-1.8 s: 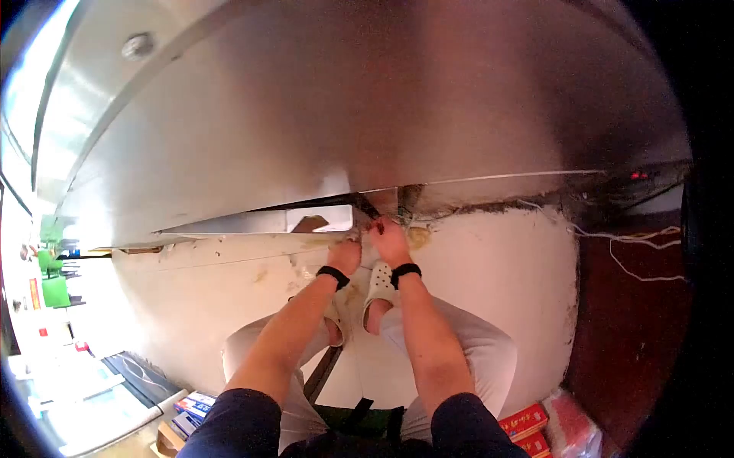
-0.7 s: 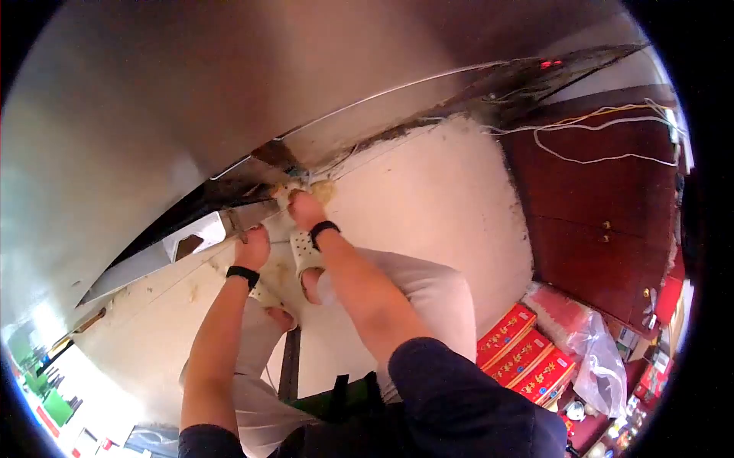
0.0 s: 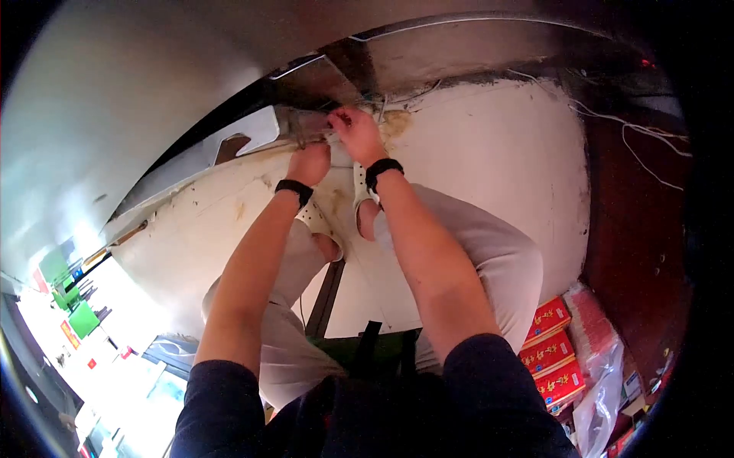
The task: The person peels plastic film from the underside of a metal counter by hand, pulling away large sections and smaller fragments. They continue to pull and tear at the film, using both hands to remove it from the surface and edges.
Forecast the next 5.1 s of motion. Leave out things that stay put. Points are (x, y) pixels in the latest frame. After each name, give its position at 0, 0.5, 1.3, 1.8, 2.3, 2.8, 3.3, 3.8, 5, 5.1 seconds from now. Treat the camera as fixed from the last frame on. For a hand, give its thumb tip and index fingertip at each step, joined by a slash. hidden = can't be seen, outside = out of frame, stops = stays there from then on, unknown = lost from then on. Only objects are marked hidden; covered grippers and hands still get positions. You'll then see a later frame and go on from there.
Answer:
clear plastic film: (329, 136) (329, 137) (328, 134) (334, 141) (338, 144) (346, 142) (343, 133) (324, 131) stops
left hand: (327, 151)/(323, 153) (327, 154)/(323, 153) (326, 154)/(322, 155) (324, 164)/(322, 164) (327, 164)/(324, 164) (331, 157)/(324, 157) (321, 141)/(321, 143) (318, 137)/(319, 138) (321, 139)/(322, 142) (320, 141)/(322, 143)
right hand: (333, 117)/(334, 116) (334, 117)/(340, 114) (332, 116)/(337, 115) (334, 127)/(343, 124) (351, 127)/(359, 128) (367, 132)/(371, 129) (371, 139)/(379, 144) (325, 131)/(333, 133) (323, 127)/(325, 134) (317, 127)/(319, 132)

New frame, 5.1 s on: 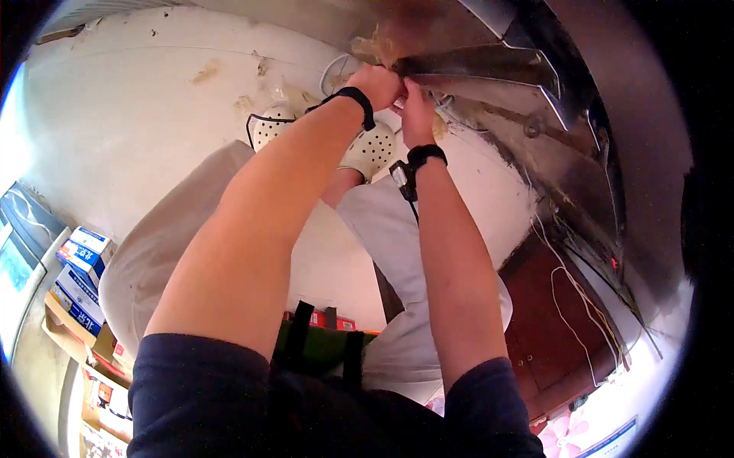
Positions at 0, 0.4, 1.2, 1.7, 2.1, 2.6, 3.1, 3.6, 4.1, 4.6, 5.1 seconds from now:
clear plastic film: (403, 85) (398, 81) (386, 83) (379, 82) (379, 92) (385, 90) (403, 81) (382, 83) (386, 70) hidden hidden
left hand: (392, 92)/(387, 94) (388, 92)/(385, 93) (379, 92)/(373, 92) (371, 89)/(365, 88) (370, 106)/(367, 99) (379, 118)/(379, 109) (464, 90)/(451, 80) (475, 64)/(439, 55) (469, 69)/(438, 60) (444, 61)/(442, 54) (456, 72)/(440, 64)
right hand: (409, 81)/(397, 84) (404, 77)/(400, 82) (391, 79)/(389, 78) (380, 77)/(373, 75) (383, 87)/(373, 86) (395, 76)/(388, 79) (395, 74)/(389, 77) (385, 84)/(380, 84) (382, 54)/(381, 63) (377, 54)/(365, 59) (341, 72)/(353, 62)

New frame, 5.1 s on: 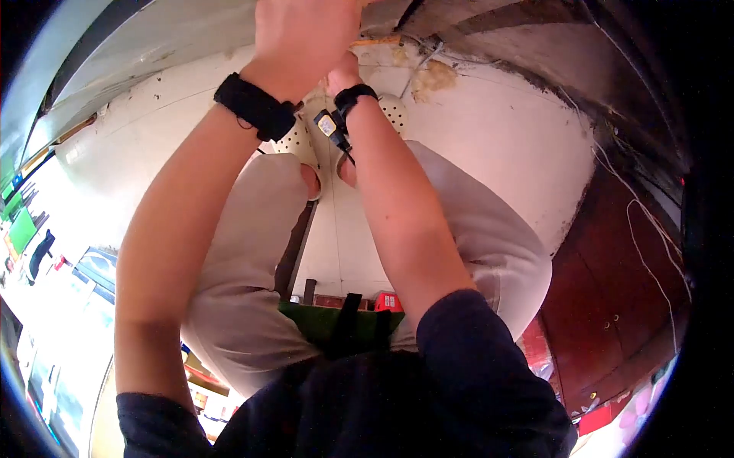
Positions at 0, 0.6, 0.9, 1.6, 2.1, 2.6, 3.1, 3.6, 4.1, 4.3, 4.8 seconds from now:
clear plastic film: hidden hidden hidden (277, 64) (223, 100) (257, 88) (293, 78) (252, 42) (247, 51) (234, 74) (240, 35)
left hand: (351, 14)/(334, 17) (346, 4)/(345, 8) (351, 5)/(351, 10) (345, 17)/(355, 20) (354, 22)/(364, 15) (246, 42)/(241, 52) (261, 35)/(265, 39) (262, 63)/(261, 56) (249, 94)/(250, 92) (237, 124)/(239, 124) (208, 125)/(189, 115)
right hand: (321, 62)/(330, 47) (310, 77)/(317, 70) (289, 96)/(295, 91) (240, 77)/(262, 85) (189, 124)/(212, 124) (246, 140)/(251, 118) (297, 100)/(311, 94) (224, 40)/(247, 44) (232, 80)/(243, 79) (226, 115)/(234, 112) (231, 68)/(249, 66)

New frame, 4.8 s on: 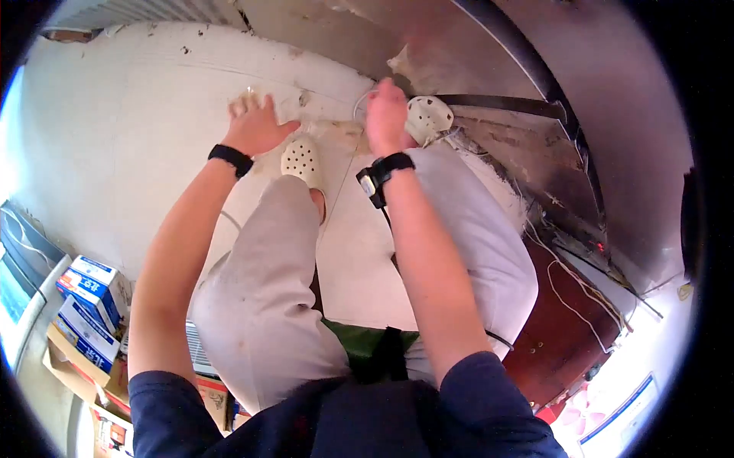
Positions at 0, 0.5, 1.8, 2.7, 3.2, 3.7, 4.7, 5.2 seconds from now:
clear plastic film: (398, 64) (401, 65) (384, 88) (392, 63) (384, 84) (395, 88) (372, 49) (363, 43)
left hand: (293, 113)/(273, 90) (410, 62)/(394, 62) (381, 94)/(370, 103) (399, 57)/(387, 66) (379, 81)/(371, 96) (401, 65)/(379, 69) (375, 43)/(365, 47) (360, 47)/(357, 49)
right hand: (373, 83)/(374, 89) (418, 72)/(393, 61) (382, 90)/(368, 97) (394, 67)/(367, 70) (386, 85)/(369, 100) (383, 102)/(378, 122) (378, 58)/(353, 63) (375, 42)/(359, 40)

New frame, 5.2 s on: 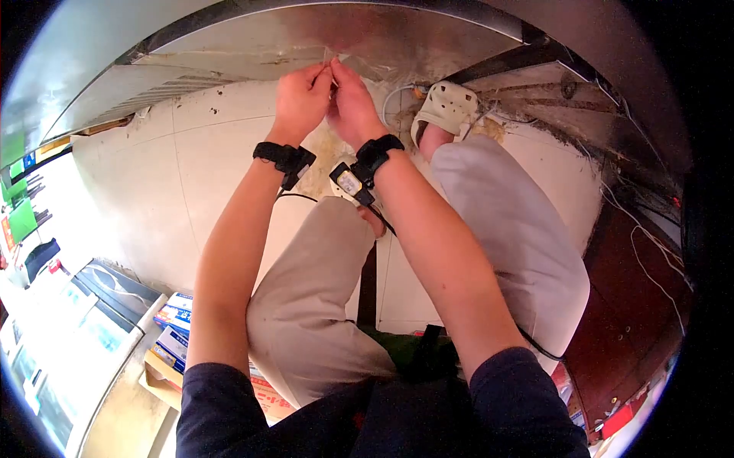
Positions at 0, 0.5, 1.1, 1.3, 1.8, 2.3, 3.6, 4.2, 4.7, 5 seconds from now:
clear plastic film: (330, 66) (317, 69) (288, 138) (295, 122) (303, 77) (303, 66) (276, 68) (274, 74) (269, 68) (266, 80)
left hand: (327, 72)/(330, 72) (317, 85)/(315, 93) (290, 147)/(289, 156) (294, 143)/(288, 156) (294, 78)/(291, 80) (298, 61)/(295, 71) (280, 68)/(277, 84) (277, 81)/(281, 92) (262, 60)/(263, 69) (258, 80)/(260, 91)
right hand: (338, 61)/(323, 67) (332, 55)/(310, 62) (291, 114)/(279, 124) (311, 71)/(287, 81) (312, 57)/(302, 66) (306, 66)/(302, 82) (296, 72)/(292, 91) (282, 55)/(273, 72) (278, 63)/(278, 84) (276, 78)/(283, 99)

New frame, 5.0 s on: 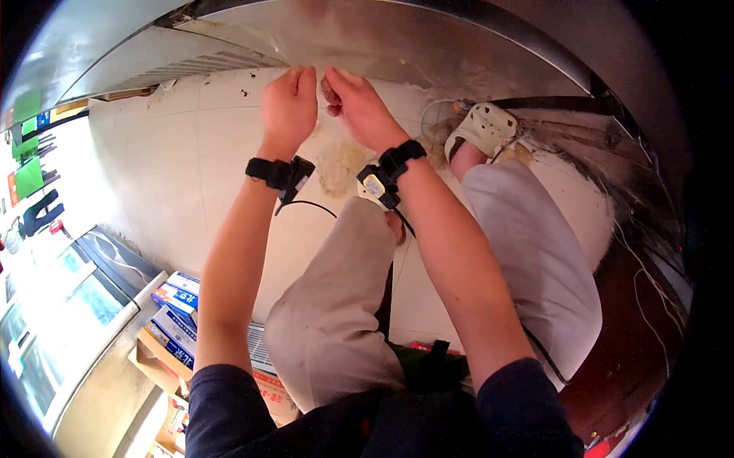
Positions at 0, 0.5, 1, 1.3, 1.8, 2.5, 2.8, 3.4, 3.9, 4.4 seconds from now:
clear plastic film: (319, 72) (313, 60) (290, 57) (287, 66) (279, 57) (265, 53) (265, 48) (249, 49) (246, 53) (239, 45)
left hand: (312, 70)/(310, 82) (293, 44)/(289, 60) (286, 55)/(289, 69) (284, 73)/(289, 86) (261, 34)/(266, 54) (258, 34)/(256, 57) (256, 42)/(260, 64) (226, 35)/(233, 47) (233, 59)/(241, 73) (224, 40)/(227, 56)
right hand: (331, 71)/(334, 95) (335, 72)/(335, 93) (299, 42)/(289, 61) (295, 60)/(287, 79) (296, 65)/(302, 91) (299, 44)/(268, 67) (277, 39)/(266, 59) (263, 65)/(277, 84) (268, 66)/(274, 85) (247, 47)/(243, 66)

